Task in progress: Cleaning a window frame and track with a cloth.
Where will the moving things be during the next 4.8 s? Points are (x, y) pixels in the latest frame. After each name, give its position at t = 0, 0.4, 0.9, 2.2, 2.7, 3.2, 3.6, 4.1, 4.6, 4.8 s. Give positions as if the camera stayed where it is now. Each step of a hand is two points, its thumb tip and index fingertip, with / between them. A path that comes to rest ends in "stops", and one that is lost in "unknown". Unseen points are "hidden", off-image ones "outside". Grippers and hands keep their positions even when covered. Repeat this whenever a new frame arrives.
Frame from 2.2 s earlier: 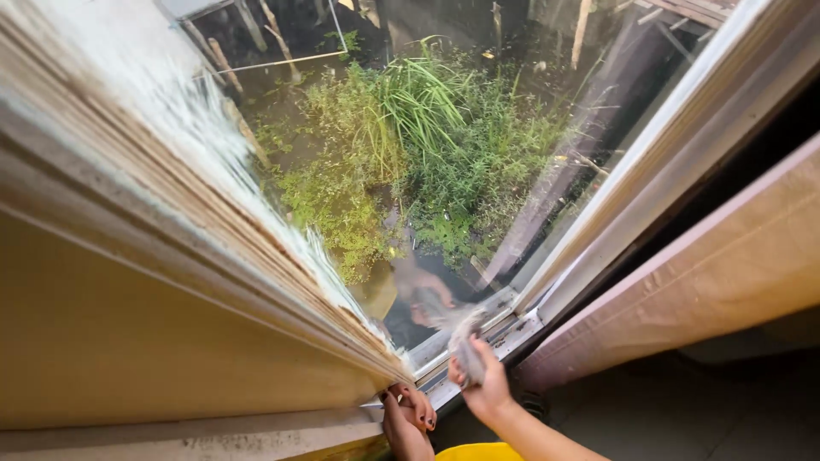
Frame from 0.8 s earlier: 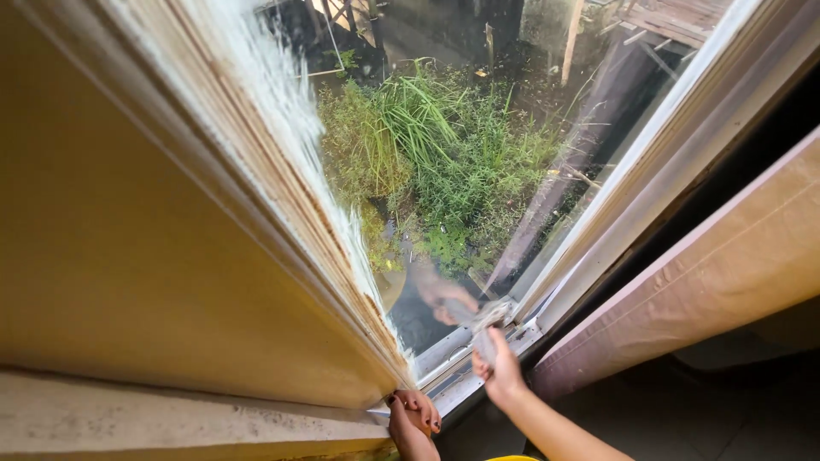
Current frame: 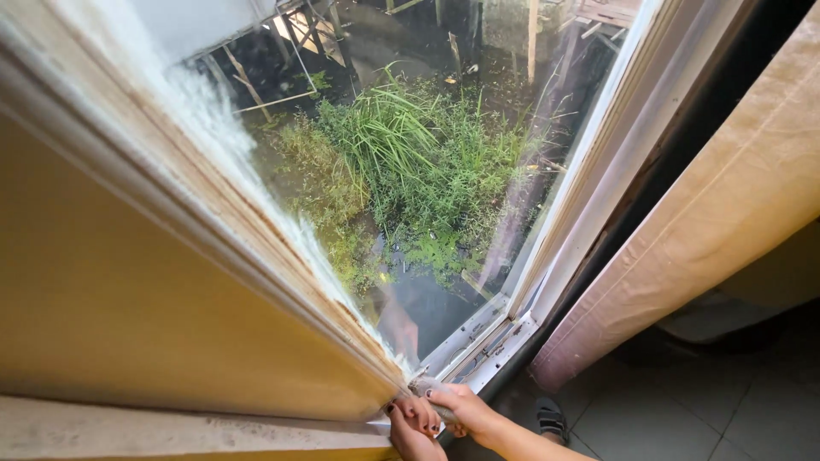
folded grey cloth: (433, 396) (527, 290) (590, 211) (416, 373) (425, 317) (521, 252) (529, 252) (508, 274) (460, 333) (432, 367)
left hand: (388, 405)/(408, 413) (380, 416)/(401, 421) (380, 421)/(399, 423) (393, 404)/(412, 412) (384, 404)/(403, 408) (386, 400)/(402, 407) (379, 404)/(400, 408) (381, 407)/(411, 406) (374, 399)/(404, 403) (381, 401)/(405, 407)
right hand: (432, 391)/(430, 401) (525, 290)/(518, 294) (604, 221)/(574, 214) (425, 397)/(415, 388) (437, 328)/(426, 320) (527, 252)/(519, 251) (532, 253)/(531, 259) (513, 270)/(501, 291) (465, 326)/(455, 347) (438, 368)/(432, 384)

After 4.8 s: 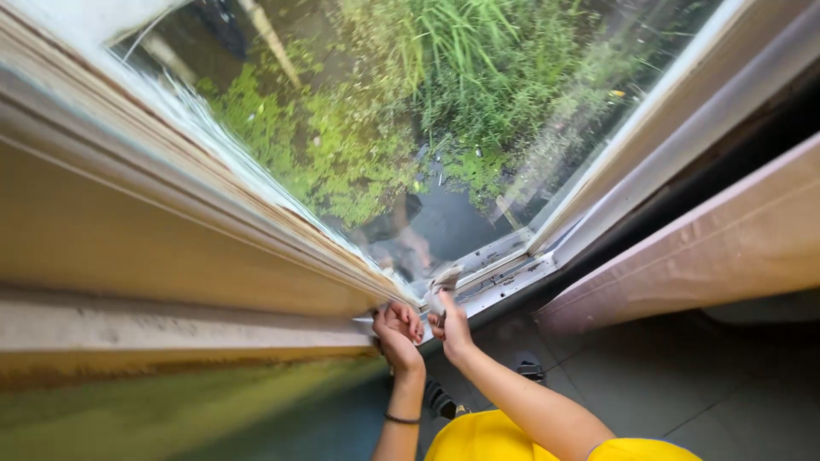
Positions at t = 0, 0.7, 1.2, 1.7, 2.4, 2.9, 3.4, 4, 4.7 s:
folded grey cloth: (439, 291) (451, 291) (584, 199) (486, 267) (535, 247) (448, 284) (442, 279) (512, 225) (542, 222)
left hand: (380, 308)/(402, 320) (380, 310)/(398, 322) (363, 301)/(382, 312) (380, 304)/(396, 314) (375, 309)/(393, 318) (386, 305)/(399, 317) (377, 305)/(392, 317) (382, 299)/(401, 308) (373, 307)/(391, 315)
right hand: (445, 293)/(435, 305) (450, 302)/(448, 302) (585, 215)/(570, 218) (488, 265)/(488, 276) (542, 245)/(539, 254) (440, 293)/(440, 301) (443, 282)/(438, 294) (521, 235)/(511, 237) (550, 224)/(546, 222)

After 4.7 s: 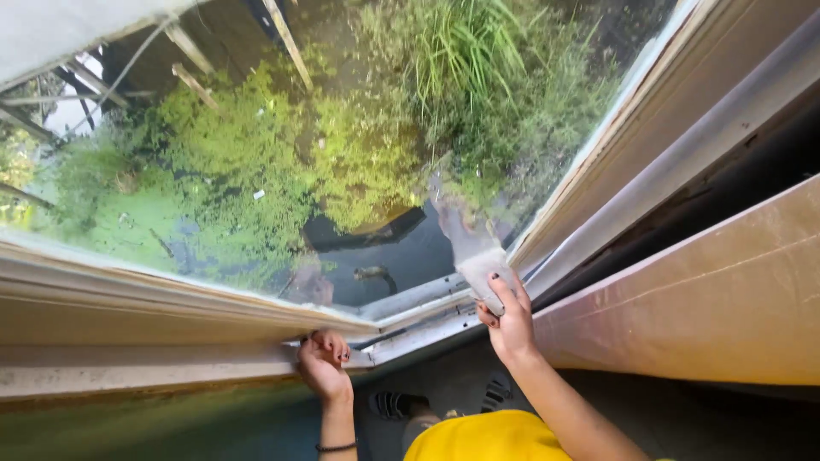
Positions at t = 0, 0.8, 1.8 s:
folded grey cloth: (488, 277) (499, 294) (477, 287)
right hand: (494, 280)/(493, 277) (500, 294)/(499, 294) (487, 292)/(480, 291)

